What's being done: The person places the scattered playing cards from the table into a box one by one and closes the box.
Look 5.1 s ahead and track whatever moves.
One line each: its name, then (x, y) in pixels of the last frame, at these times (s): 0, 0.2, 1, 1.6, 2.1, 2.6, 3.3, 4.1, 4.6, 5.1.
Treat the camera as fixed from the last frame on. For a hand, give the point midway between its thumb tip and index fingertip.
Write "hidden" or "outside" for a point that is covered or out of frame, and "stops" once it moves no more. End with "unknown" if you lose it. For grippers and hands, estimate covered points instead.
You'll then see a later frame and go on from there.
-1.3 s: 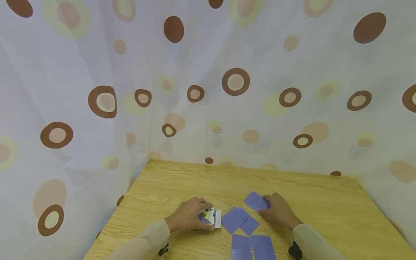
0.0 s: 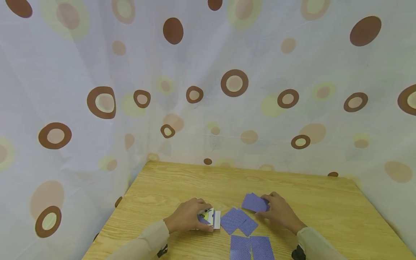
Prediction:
blue-backed playing card: (255, 204) (253, 203) (249, 204) (246, 205) (242, 204) (238, 205) (233, 208) (226, 217) (222, 217) (219, 217)
right hand: (261, 204) (259, 204) (256, 204) (253, 203) (249, 203) (245, 203) (240, 207) (233, 215) (229, 214) (228, 214)

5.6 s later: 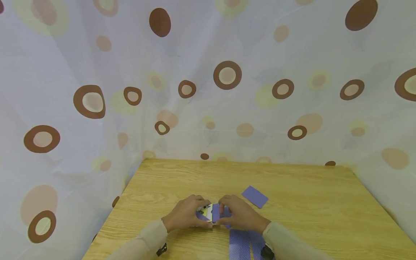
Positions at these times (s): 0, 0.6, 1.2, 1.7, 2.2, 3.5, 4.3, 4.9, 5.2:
right hand: (223, 215) (218, 216) (235, 200) (255, 195) (259, 198) (260, 199) (263, 193) (266, 191) (267, 188)

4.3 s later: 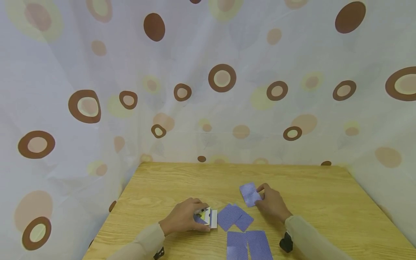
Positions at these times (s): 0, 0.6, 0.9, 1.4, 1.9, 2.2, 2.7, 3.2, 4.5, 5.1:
blue-backed playing card: (250, 194) (252, 191) (256, 195) (255, 199) (254, 200) (252, 198) (250, 200) (246, 201) (236, 206) (231, 210)
right hand: (260, 194) (262, 192) (264, 189) (260, 198) (259, 200) (258, 198) (255, 200) (251, 202) (242, 204) (237, 207)

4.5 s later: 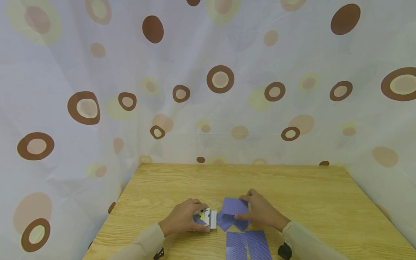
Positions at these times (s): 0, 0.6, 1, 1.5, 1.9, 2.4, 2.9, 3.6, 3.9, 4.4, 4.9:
blue-backed playing card: (235, 207) (230, 210) (227, 212) (223, 216) (220, 217) (217, 216) (214, 216) hidden hidden hidden hidden
right hand: (241, 204) (235, 207) (232, 209) (228, 213) (224, 214) (223, 211) (222, 218) (216, 219) (219, 216) (218, 216) (238, 219)

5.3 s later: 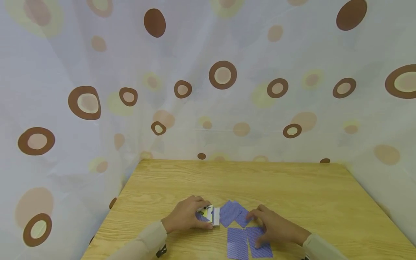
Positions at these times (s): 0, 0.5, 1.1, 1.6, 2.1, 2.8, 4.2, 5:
blue-backed playing card: (259, 242) (262, 238) (262, 228) (262, 230) (263, 230) (267, 212) (269, 207) (261, 203)
right hand: (253, 228) (260, 228) (265, 217) (265, 224) (266, 223) (269, 211) (276, 207) (268, 205)

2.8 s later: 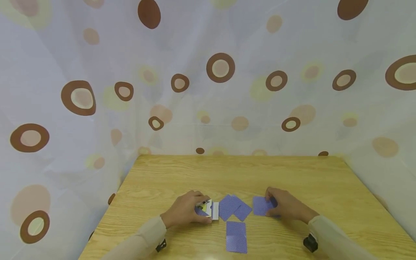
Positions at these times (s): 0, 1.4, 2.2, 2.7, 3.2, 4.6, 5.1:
blue-backed playing card: (265, 206) (268, 201) (259, 197) (255, 198) (251, 198) (237, 200) (234, 202)
right hand: (268, 205) (274, 201) (267, 199) (263, 198) (258, 198) (246, 200) (242, 201)

